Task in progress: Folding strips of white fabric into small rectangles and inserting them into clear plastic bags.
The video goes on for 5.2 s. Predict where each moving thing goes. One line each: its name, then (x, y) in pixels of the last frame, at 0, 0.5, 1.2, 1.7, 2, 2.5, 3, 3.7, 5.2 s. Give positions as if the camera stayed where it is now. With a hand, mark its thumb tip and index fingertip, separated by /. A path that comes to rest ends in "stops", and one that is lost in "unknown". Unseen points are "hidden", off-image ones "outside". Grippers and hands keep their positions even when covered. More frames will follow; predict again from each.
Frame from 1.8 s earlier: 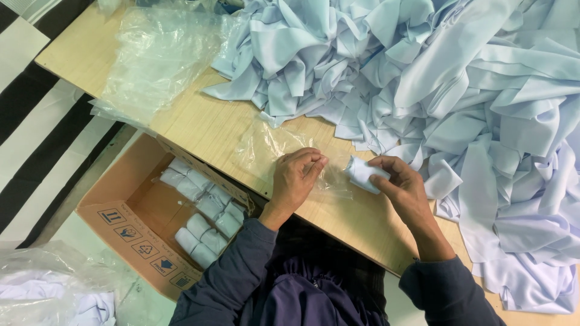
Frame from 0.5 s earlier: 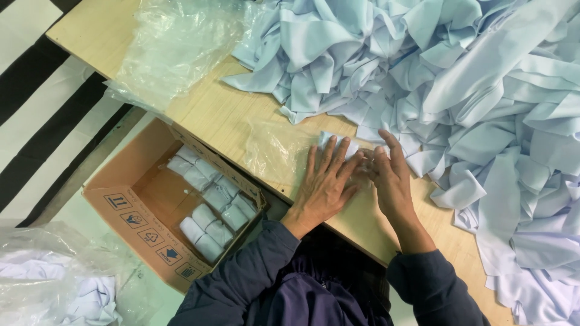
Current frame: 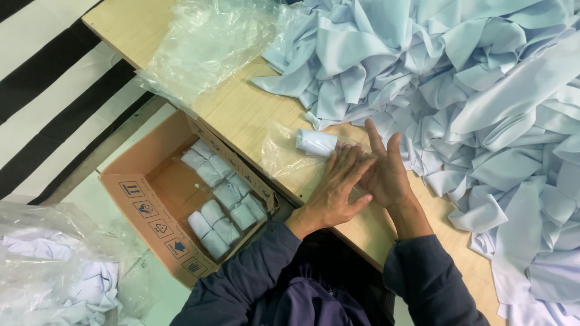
rolled white fabric bundle: (316, 142) (307, 138) (278, 133) (282, 129) (266, 110) stops
small clear plastic bag: (315, 159) (312, 155) (292, 151) (312, 162) (296, 143) (293, 139) stops
white rectangular fabric piece: hidden hidden hidden hidden hidden (370, 60) (438, 183) (416, 213) (405, 213)
left hand: (373, 198)/(376, 157) (320, 155)/(310, 125) (313, 163)/(317, 133) (320, 173)/(318, 142) (297, 150)/(303, 129) (372, 83)/(364, 61) (467, 252)/(477, 241) (417, 183)/(415, 172) (383, 212)/(384, 170)
right hand: (403, 135)/(367, 119) (385, 133)/(353, 119) (346, 121)/(331, 106) (379, 165)/(370, 144) (423, 175)/(415, 160) (463, 174)/(456, 160) (460, 182)/(474, 155) (439, 203)/(447, 166) (444, 201)/(458, 182)

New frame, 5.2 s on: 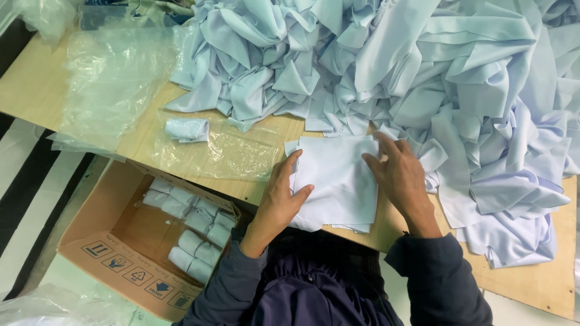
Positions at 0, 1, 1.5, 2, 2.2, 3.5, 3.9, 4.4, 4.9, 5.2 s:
white rectangular fabric piece: (335, 181) (338, 189) (347, 200) (348, 187) (350, 186) (347, 182) (347, 185) stops
left hand: (311, 187)/(300, 149) (350, 169)/(345, 146) (326, 182)/(326, 175) (308, 159)/(306, 148) (307, 159)/(303, 135) (331, 222)/(327, 215) (337, 238)/(336, 212) (333, 225)/(331, 221) (341, 243)/(337, 215) (330, 220)/(330, 211)
right hand: (368, 157)/(375, 136) (361, 172)/(362, 163) (383, 191)/(378, 182) (389, 162)/(385, 142) (393, 155)/(390, 137) (375, 210)/(373, 210) (369, 232)/(373, 219) (353, 236)/(351, 224) (362, 229)/(359, 222) (365, 220)/(361, 213)

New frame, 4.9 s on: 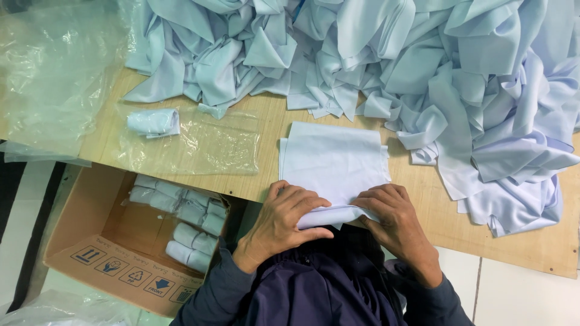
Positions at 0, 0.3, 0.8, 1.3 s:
left hand: (334, 234)/(327, 203) (321, 207)/(320, 197) (314, 191)/(311, 177) (289, 150)/(293, 133)
right hand: (356, 213)/(353, 205) (359, 203)/(354, 196) (355, 235)/(354, 218) (379, 152)/(376, 135)

